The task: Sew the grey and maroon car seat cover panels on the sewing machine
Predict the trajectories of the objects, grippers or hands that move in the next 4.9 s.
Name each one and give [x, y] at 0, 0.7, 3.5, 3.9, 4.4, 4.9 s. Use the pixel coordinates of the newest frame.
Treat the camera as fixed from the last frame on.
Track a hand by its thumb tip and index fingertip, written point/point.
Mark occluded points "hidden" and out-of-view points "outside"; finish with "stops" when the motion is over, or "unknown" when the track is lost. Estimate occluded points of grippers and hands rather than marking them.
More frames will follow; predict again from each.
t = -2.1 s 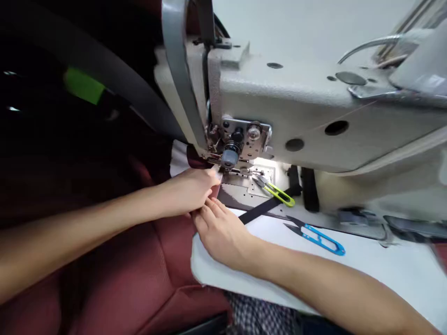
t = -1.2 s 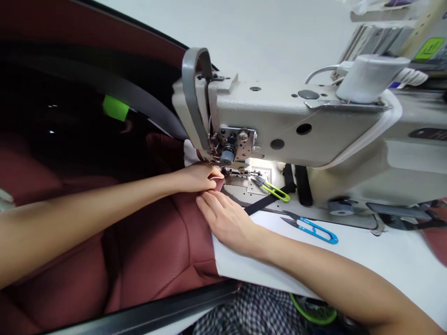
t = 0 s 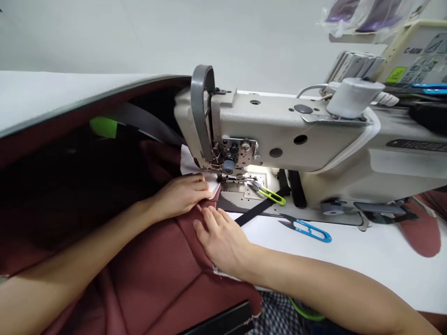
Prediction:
grey and maroon seat cover with black trim: [126, 205] [137, 199] [135, 209] [129, 210] [136, 204] [143, 191]
right hand: [203, 238]/[197, 220] [205, 229]/[200, 210] [209, 220]/[202, 208] [209, 220]/[204, 209] [210, 223]/[204, 207] [211, 218]/[206, 216]

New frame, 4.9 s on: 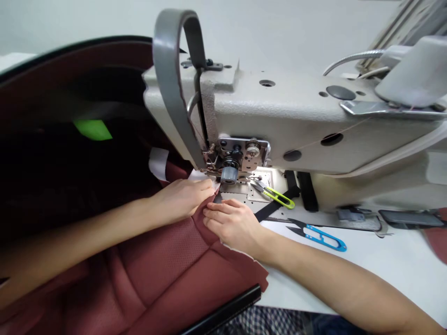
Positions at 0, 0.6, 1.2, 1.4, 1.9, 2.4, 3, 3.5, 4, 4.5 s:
grey and maroon seat cover with black trim: [126, 200] [117, 204] [119, 210] [122, 200] [122, 208] [128, 203] [121, 193] [121, 192] [110, 163] [118, 163]
right hand: [210, 226]/[204, 223] [216, 215]/[214, 215] [229, 208]/[222, 208] [228, 209]/[221, 206] [228, 206]/[222, 207] [227, 210]/[220, 204] [221, 217]/[214, 214] [222, 213]/[214, 208] [202, 222]/[198, 212] [207, 217]/[206, 218]

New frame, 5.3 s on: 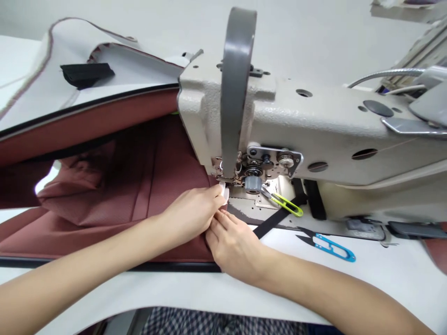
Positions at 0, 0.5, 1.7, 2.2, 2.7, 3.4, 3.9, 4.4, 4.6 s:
grey and maroon seat cover with black trim: [115, 154] [114, 141] [114, 132] [121, 127] [125, 120] [127, 121] [124, 121] [130, 119] [132, 119]
left hand: [214, 205]/[217, 208] [217, 194]/[216, 197] [202, 198]/[214, 196] [203, 209]/[216, 213] [207, 200]/[217, 206] [216, 191]/[220, 197] [205, 200]/[222, 199] [211, 188]/[224, 186] [208, 185]/[223, 184]
right hand: [210, 235]/[206, 223] [216, 215]/[209, 207] [174, 285]/[184, 226] [155, 285]/[178, 228] [158, 263]/[180, 219] [161, 250]/[180, 216] [233, 209]/[227, 204] [235, 207]/[226, 199] [233, 210]/[225, 204]

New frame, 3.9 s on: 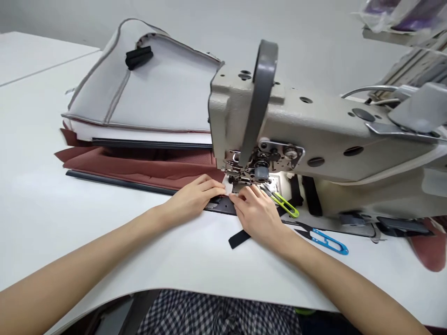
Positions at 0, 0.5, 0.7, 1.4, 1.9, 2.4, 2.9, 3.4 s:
grey and maroon seat cover with black trim: [147, 116] [150, 116] [152, 116] [151, 118] [127, 90] hidden hidden hidden
left hand: [212, 193]/[227, 193] [218, 182]/[229, 181] [215, 179]/[229, 179] [217, 188]/[221, 173] [144, 104]/[145, 98] unknown
right hand: [238, 202]/[231, 198] [239, 200]/[231, 193] [238, 203]/[230, 198] [223, 233]/[220, 232] [215, 249]/[200, 245] unknown

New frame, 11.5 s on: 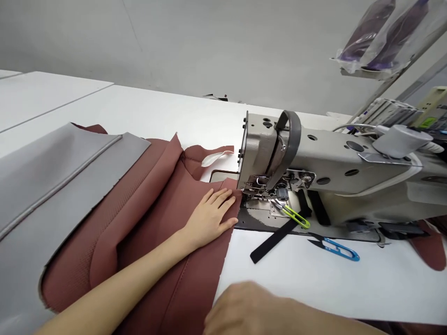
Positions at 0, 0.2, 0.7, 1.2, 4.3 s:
large maroon and grey panel assembly: [119, 228] [128, 219] [148, 208] [148, 208] hidden
lime green thread snips: [293, 215] [288, 209] hidden hidden [288, 198]
left hand: [235, 218]/[234, 199] [240, 220]/[243, 219] [260, 227]/[267, 213] [276, 252]/[277, 218] unknown
right hand: [235, 324]/[226, 319] [286, 213]/[279, 206] [277, 199]/[274, 199] [281, 200]/[282, 204] unknown

